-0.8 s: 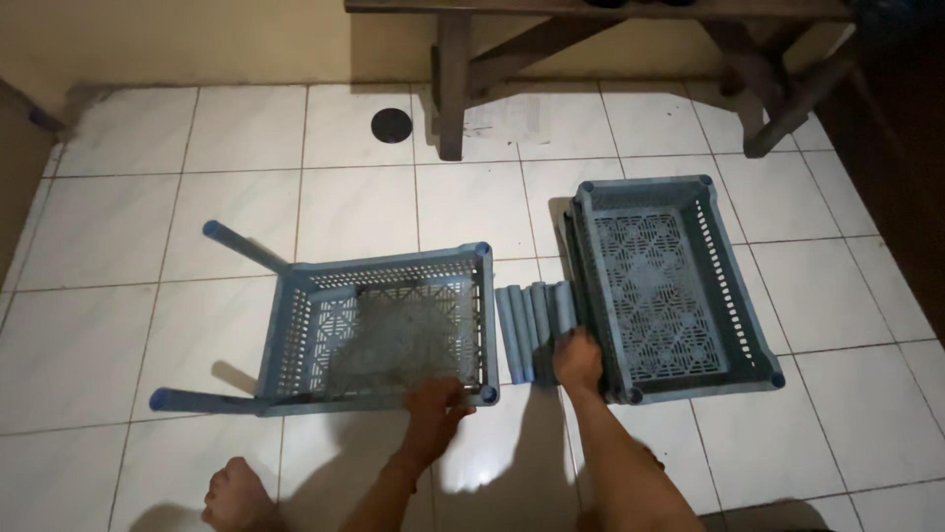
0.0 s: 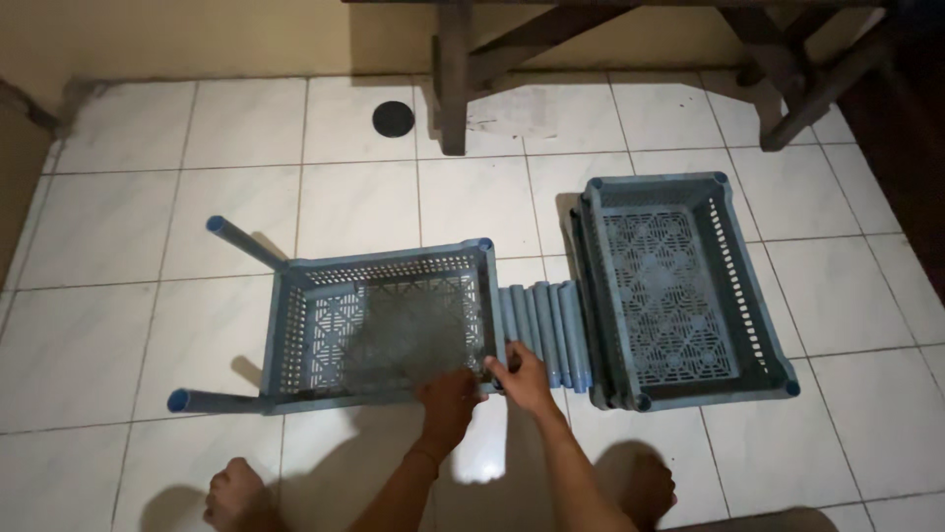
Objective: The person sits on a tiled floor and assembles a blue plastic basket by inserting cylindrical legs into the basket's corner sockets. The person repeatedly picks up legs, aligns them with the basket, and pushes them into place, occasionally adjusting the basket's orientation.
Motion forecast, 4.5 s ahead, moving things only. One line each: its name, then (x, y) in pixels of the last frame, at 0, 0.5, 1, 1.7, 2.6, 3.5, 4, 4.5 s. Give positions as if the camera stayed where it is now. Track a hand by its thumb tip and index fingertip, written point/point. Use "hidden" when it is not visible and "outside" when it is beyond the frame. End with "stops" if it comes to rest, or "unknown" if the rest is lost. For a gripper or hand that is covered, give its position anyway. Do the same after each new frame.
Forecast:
blue plastic basket: (384, 328) (381, 327) (374, 339) (352, 348) (402, 344) (376, 389) (367, 399) (372, 389)
blue cylindrical leg: (217, 402) (217, 402) (198, 458) outside (476, 415) (486, 387) (476, 396) (474, 392)
left hand: (485, 396)/(474, 389) (334, 432)/(315, 427) (249, 422)/(235, 418) (376, 474)/(354, 442) (424, 445)/(415, 416) (452, 450)/(445, 431) (448, 452)/(443, 429) (448, 440)/(436, 432)
right hand: (490, 359)/(504, 362) (484, 347)/(497, 335) (423, 380)/(443, 374) (337, 480)/(350, 455) (470, 384)/(484, 365) (470, 342)/(477, 366) (464, 351)/(488, 375) (453, 357)/(479, 362)

